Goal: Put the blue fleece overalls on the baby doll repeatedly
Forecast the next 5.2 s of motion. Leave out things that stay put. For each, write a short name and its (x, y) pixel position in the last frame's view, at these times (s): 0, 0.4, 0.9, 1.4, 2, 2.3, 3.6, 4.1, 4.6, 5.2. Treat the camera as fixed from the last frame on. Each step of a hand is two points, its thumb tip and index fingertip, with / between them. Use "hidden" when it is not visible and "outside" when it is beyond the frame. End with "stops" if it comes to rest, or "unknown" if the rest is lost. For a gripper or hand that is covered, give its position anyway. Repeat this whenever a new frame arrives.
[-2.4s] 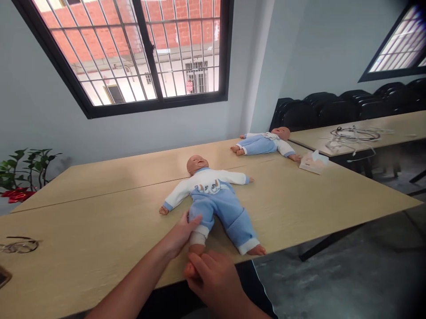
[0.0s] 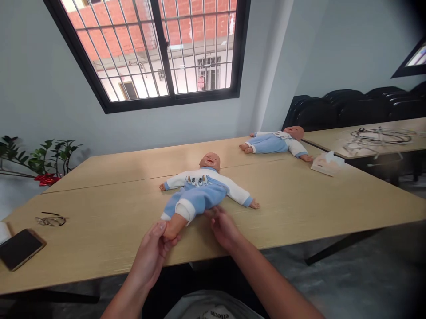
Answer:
baby doll in white top: (204, 189) (203, 186) (204, 187) (205, 191) (206, 192) (208, 192) (218, 182) (226, 179) (223, 184) (218, 183)
blue fleece overalls: (199, 198) (198, 192) (200, 195) (202, 204) (204, 205) (206, 204) (220, 184) hidden hidden (221, 194)
left hand: (167, 220)/(171, 223) (154, 210)/(157, 211) (157, 219)/(159, 221) (190, 248)/(186, 245) (184, 245)/(177, 225) (193, 249)/(196, 251) (217, 194)/(235, 200) (220, 191)/(238, 198) (220, 215)/(235, 221) (219, 231)/(214, 225)
right hand: (211, 215)/(209, 197) (205, 196)/(205, 190) (215, 194)/(218, 194) (220, 209)/(218, 204) (209, 222)/(212, 213) (212, 223)/(212, 212) (240, 210)/(231, 191) unknown

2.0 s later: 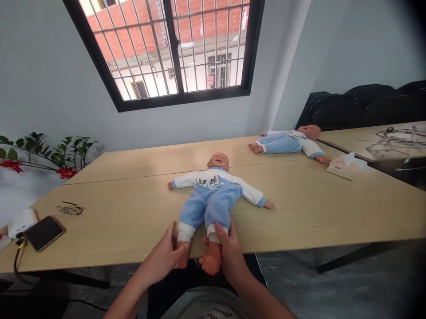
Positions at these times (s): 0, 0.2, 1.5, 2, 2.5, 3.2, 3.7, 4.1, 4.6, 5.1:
baby doll in white top: (213, 191) (214, 190) (227, 181) (237, 178) (232, 183) (226, 182) stops
blue fleece overalls: (210, 203) (213, 202) (227, 183) hidden hidden (228, 193) (230, 193) (231, 198) stops
left hand: (189, 241)/(183, 221) (198, 245)/(201, 248) (225, 193)/(243, 199) (228, 189)/(246, 197) (226, 214)/(242, 220) (225, 229)/(220, 224) (222, 227)/(216, 209) (214, 179)/(211, 178) (210, 179)/(209, 176) (211, 181)/(214, 181)
right hand: (215, 220)/(218, 211) (218, 221)/(218, 211) (247, 210)/(238, 190) unknown

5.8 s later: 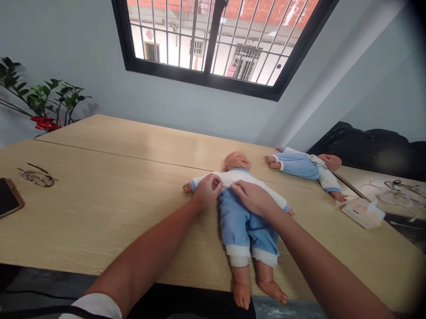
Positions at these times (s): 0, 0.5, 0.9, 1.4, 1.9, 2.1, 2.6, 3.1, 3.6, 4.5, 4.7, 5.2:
blue fleece overalls: (246, 222) (247, 221) (247, 221) (247, 221) (250, 222) (250, 222) (249, 223) (246, 211) (245, 211) (244, 219) (245, 217) (249, 222)
left hand: (221, 184)/(222, 183) (226, 193)/(223, 190) (229, 196)/(224, 195) (231, 200)/(227, 190) (231, 192)/(224, 190) (231, 195)/(226, 193) (229, 188)/(227, 188) (227, 187)/(226, 190) (227, 199)/(229, 195) (222, 194)/(222, 191) (220, 195)/(222, 191) (216, 198)/(219, 195)
right hand: (233, 185)/(234, 189) (224, 176)/(225, 188) (228, 187)/(225, 182) (230, 178)/(223, 167) (225, 179)/(224, 189) (227, 183)/(227, 187) (244, 187)/(237, 183) (245, 190)/(242, 187) (243, 202)/(244, 204) unknown

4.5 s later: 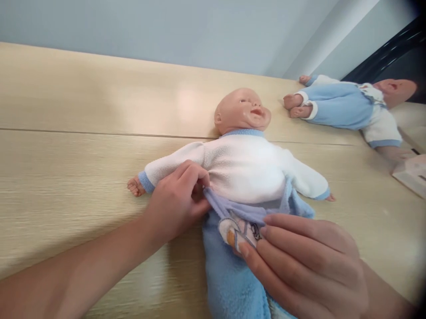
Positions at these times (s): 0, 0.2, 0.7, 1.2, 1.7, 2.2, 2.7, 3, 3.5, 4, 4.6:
baby doll in white top: (252, 211) (252, 211) (252, 211) (252, 211) (251, 213) (254, 233) (266, 236) (262, 251) (257, 250) (251, 242) (248, 241)
blue fleece overalls: (254, 262) (257, 264) (257, 256) (257, 246) (260, 247) (262, 256) (262, 263) (258, 266) (258, 262) (258, 253) (258, 245)
left hand: (205, 189)/(205, 186) (202, 190)/(205, 184) (194, 197)/(200, 191) (182, 199)/(188, 189) (183, 196)/(184, 187) (184, 206)/(190, 207) (185, 212)/(186, 211) (184, 195)/(179, 197) (187, 199)/(179, 198) (197, 224)/(195, 199) (207, 236)/(203, 192)

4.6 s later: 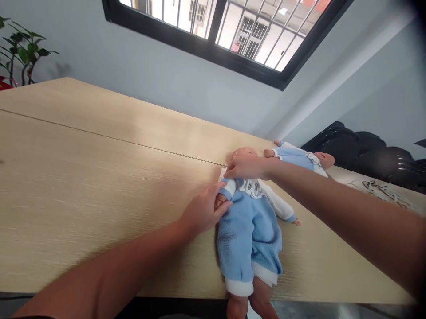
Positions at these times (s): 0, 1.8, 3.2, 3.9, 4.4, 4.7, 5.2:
baby doll in white top: (246, 200) (245, 203) (240, 204) (257, 205) (257, 205) (235, 205) (253, 204)
blue fleece overalls: (248, 228) hidden (234, 229) (231, 228) (236, 226) stops
left hand: (228, 201)/(226, 184) (202, 172)/(203, 170) (195, 177)/(191, 172) (263, 201)/(260, 194) (256, 183)/(263, 183) (251, 182)/(261, 179) (255, 184)/(262, 184)

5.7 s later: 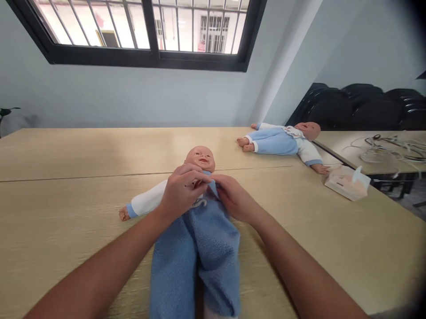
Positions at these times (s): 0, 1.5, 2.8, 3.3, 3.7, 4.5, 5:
baby doll in white top: (198, 214) (202, 219) (208, 215) (211, 221) (210, 215) (207, 220) (207, 220)
blue fleece overalls: (196, 241) (194, 248) (195, 246) (202, 248) (203, 238) (203, 227) (203, 239)
left hand: (206, 178)/(209, 179) (212, 218)/(224, 210) (199, 178)/(194, 160) (237, 220)/(234, 197) (271, 251)/(276, 243) (194, 290)/(194, 276) (201, 262)/(223, 265)
right hand: (217, 185)/(205, 178) (241, 183)/(240, 191) (240, 215)/(236, 212) (239, 185)/(227, 186) (243, 198)/(231, 185) (244, 283)/(245, 283) outside

